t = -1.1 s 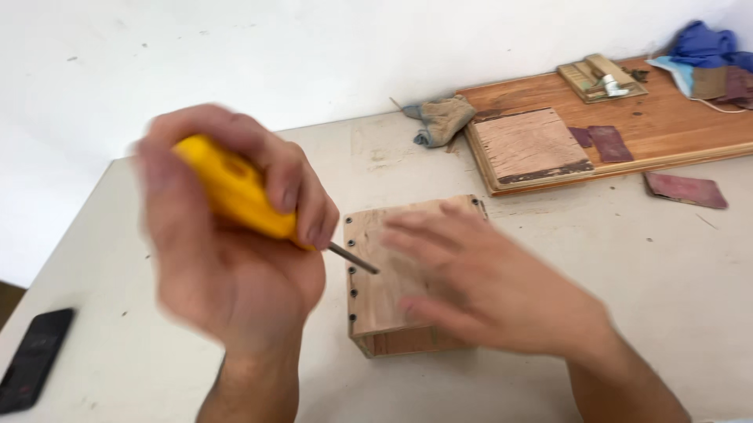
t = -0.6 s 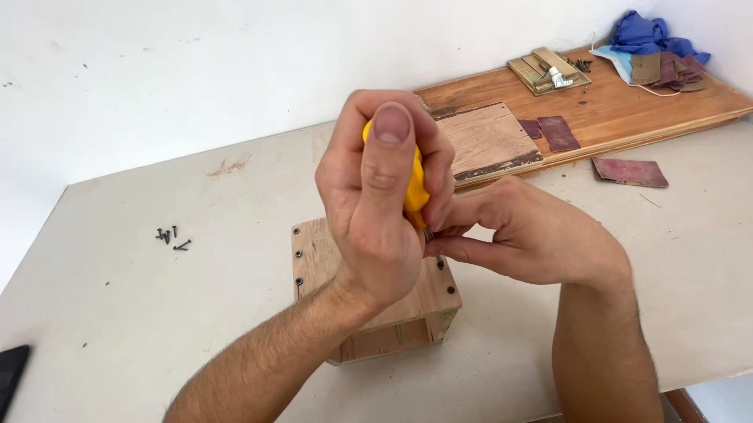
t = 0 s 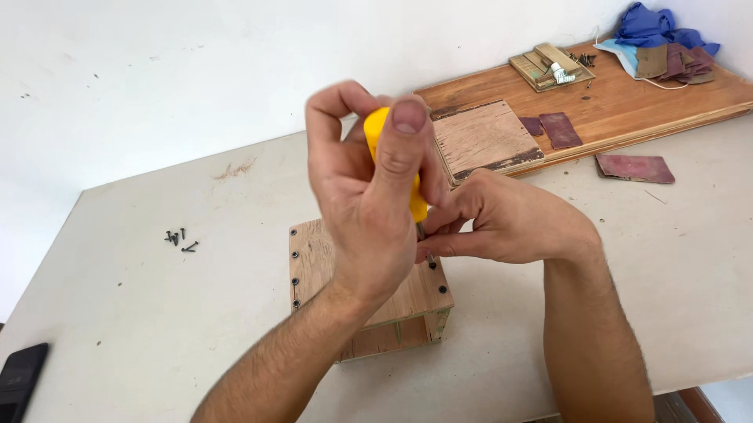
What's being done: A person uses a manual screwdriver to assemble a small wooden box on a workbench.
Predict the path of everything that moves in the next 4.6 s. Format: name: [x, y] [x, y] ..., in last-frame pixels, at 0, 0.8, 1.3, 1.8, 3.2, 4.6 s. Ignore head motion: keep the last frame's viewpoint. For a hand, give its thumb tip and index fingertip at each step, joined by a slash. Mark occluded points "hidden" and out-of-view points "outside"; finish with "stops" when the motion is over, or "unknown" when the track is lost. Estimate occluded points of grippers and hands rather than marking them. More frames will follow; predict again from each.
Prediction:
yellow-handled screwdriver: [412, 197] [419, 182] [425, 188] [423, 180] [293, 342] [194, 195]
small wooden box: [371, 294] [371, 294] [371, 294] [371, 294] [402, 305] [388, 264]
left hand: [368, 104]/[390, 101] [384, 107]/[423, 146] [402, 111]/[449, 123] [413, 109]/[453, 116] [319, 327]/[325, 288] [143, 146]/[158, 128]
right hand: [420, 255]/[408, 256] [417, 261]/[424, 267] [420, 254]/[433, 259] [434, 247]/[426, 234] [428, 266]/[423, 229] [391, 215]/[396, 209]

